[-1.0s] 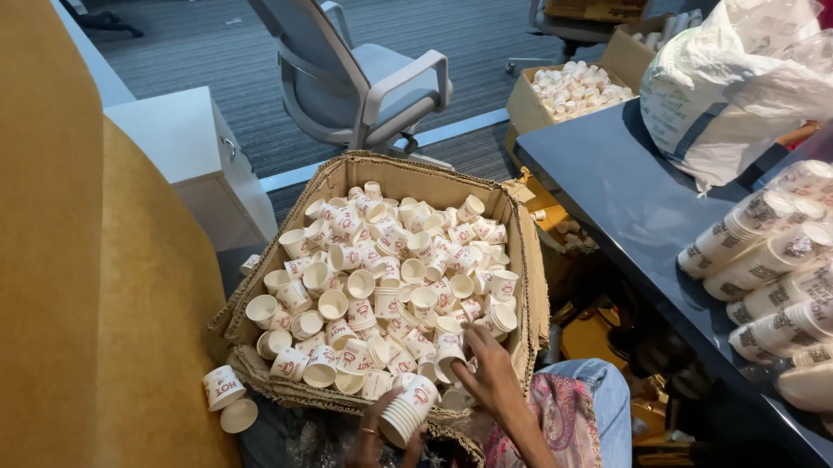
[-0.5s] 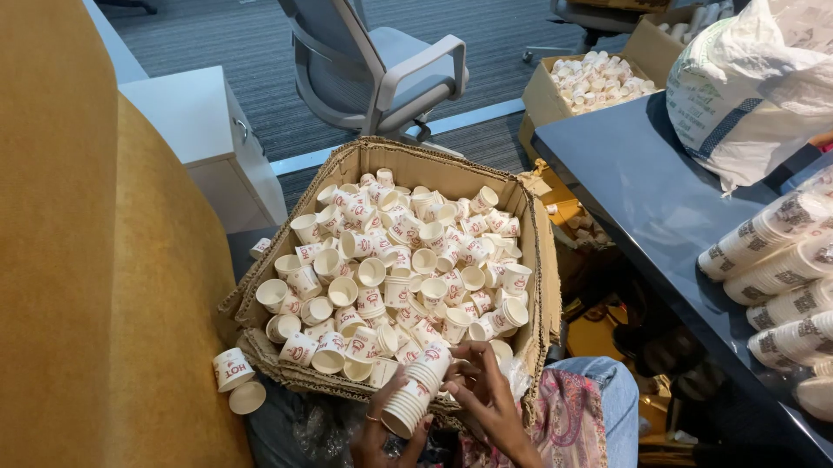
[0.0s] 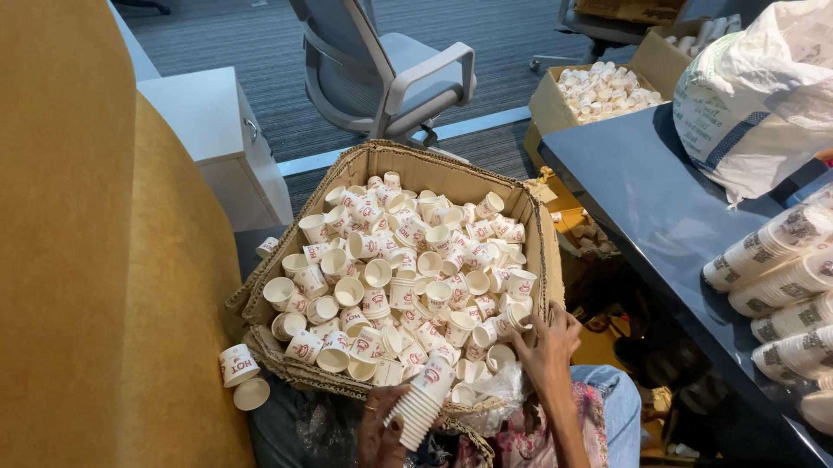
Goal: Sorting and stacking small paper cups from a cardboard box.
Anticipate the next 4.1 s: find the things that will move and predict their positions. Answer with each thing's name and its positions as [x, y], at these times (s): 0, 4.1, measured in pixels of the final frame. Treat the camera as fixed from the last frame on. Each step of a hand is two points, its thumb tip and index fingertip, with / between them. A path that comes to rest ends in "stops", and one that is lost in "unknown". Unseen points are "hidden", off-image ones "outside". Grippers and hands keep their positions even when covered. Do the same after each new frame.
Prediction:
tall stack of white paper cups: [422, 402] [511, 459]
right hand: [509, 333]/[525, 317] [550, 467]/[523, 440]

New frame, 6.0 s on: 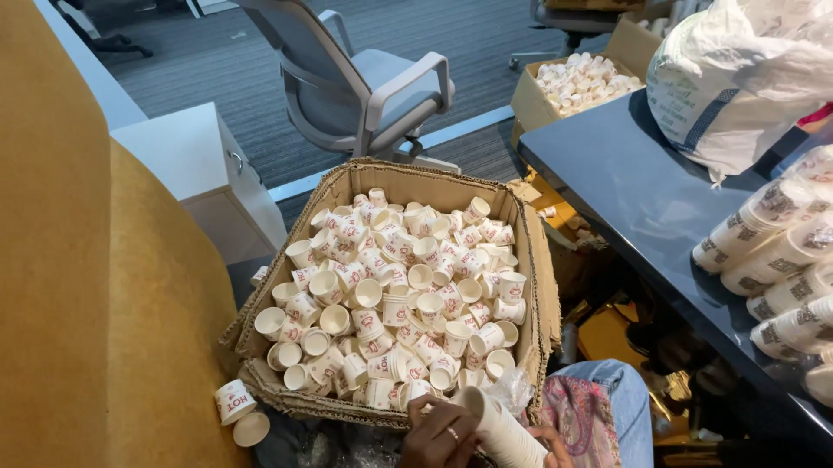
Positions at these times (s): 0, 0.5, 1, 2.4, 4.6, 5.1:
tall stack of white paper cups: [501, 432] [506, 429] [512, 426] [506, 414] hidden hidden
clear printed plastic sleeve: hidden hidden hidden hidden [378, 419] [439, 386]
left hand: [469, 422]/[464, 417] [398, 293]/[396, 280] [464, 406]/[468, 395] [504, 381]/[496, 348] [348, 370]/[344, 358] [445, 431]/[439, 392]

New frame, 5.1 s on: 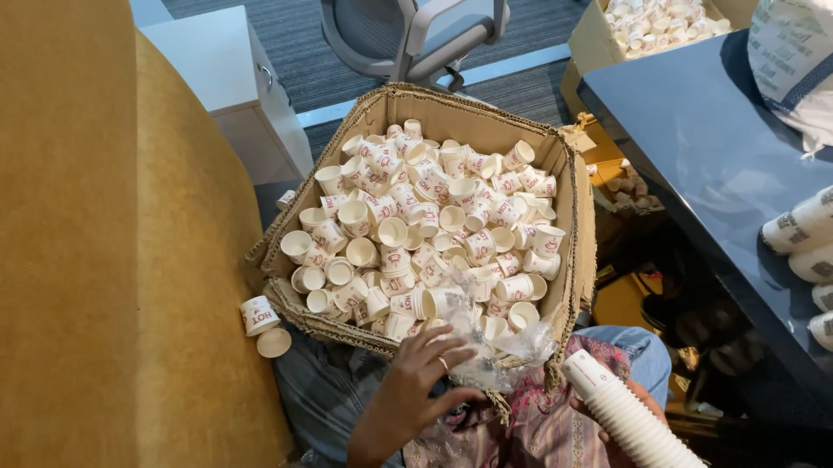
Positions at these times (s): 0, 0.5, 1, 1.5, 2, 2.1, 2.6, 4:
tall stack of white paper cups: hidden [559, 439] [535, 440] [570, 437] [516, 431] [520, 432] [520, 416] [564, 400]
clear printed plastic sleeve: [466, 331] [466, 340] [486, 340] [504, 349] [484, 341] [487, 342] [514, 350] [561, 386]
left hand: [467, 375]/[466, 337] [484, 373]/[482, 365] [480, 383]/[486, 367] [474, 380]/[477, 382] [489, 404]/[492, 398] [501, 416]/[503, 413] [520, 444]/[505, 431] [547, 460]/[534, 450]

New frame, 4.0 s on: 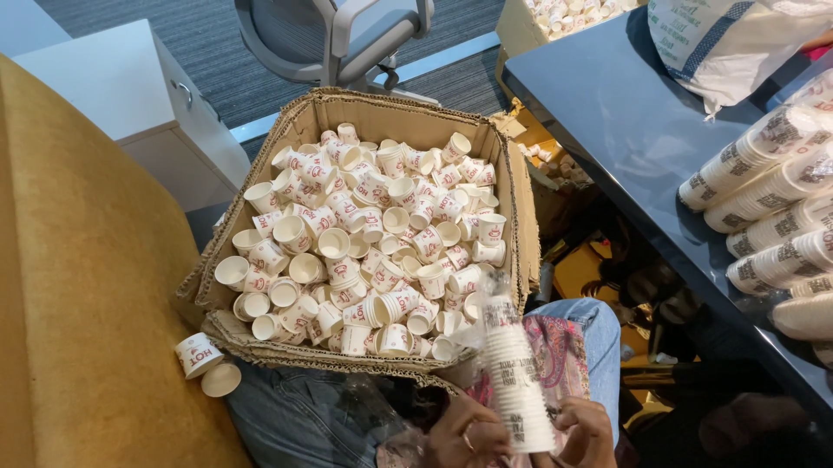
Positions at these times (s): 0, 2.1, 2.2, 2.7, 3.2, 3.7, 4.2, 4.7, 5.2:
tall stack of white paper cups: [515, 377] [817, 304] stops
clear printed plastic sleeve: [512, 364] [816, 308] stops
short stack of white paper cups: hidden hidden hidden [400, 309] [419, 286] [400, 301] [403, 300] [406, 313] [404, 313]
left hand: [510, 437]/[496, 430] [374, 379]/[382, 367] [363, 361]/[374, 352] [371, 307]/[357, 272] [379, 306]/[372, 276] [416, 322]/[390, 280] [417, 312]/[386, 290] [420, 322]/[385, 302] [420, 320]/[384, 299]
right hand: [533, 432]/[566, 414] [785, 327]/outside [768, 321]/outside [426, 307]/[416, 277] [417, 302]/[420, 266] [412, 306]/[417, 274] [435, 301]/[428, 280] [424, 316]/[409, 279] [461, 256]/[476, 218]

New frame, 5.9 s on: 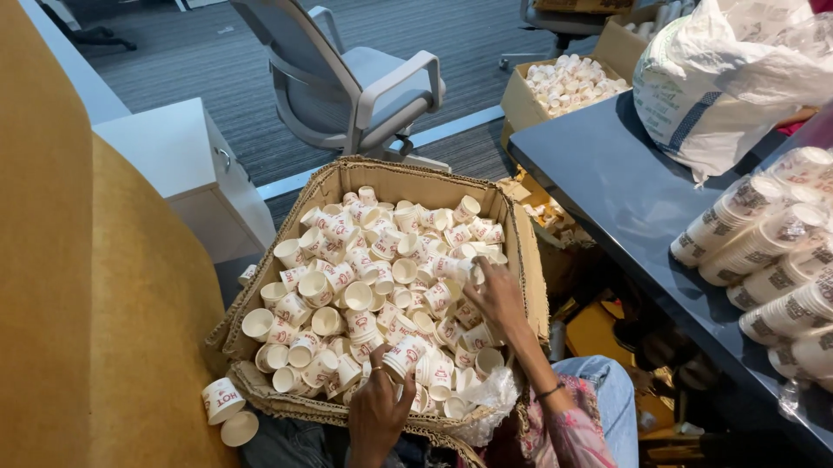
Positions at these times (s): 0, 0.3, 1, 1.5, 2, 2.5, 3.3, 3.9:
right hand: [464, 284]/[475, 260] [438, 337]/[425, 331] [443, 329]/[445, 314] [424, 380]/[417, 342] [465, 314]/[470, 285] [487, 329]/[480, 309] [432, 369]/[423, 330] [435, 352]/[442, 345]

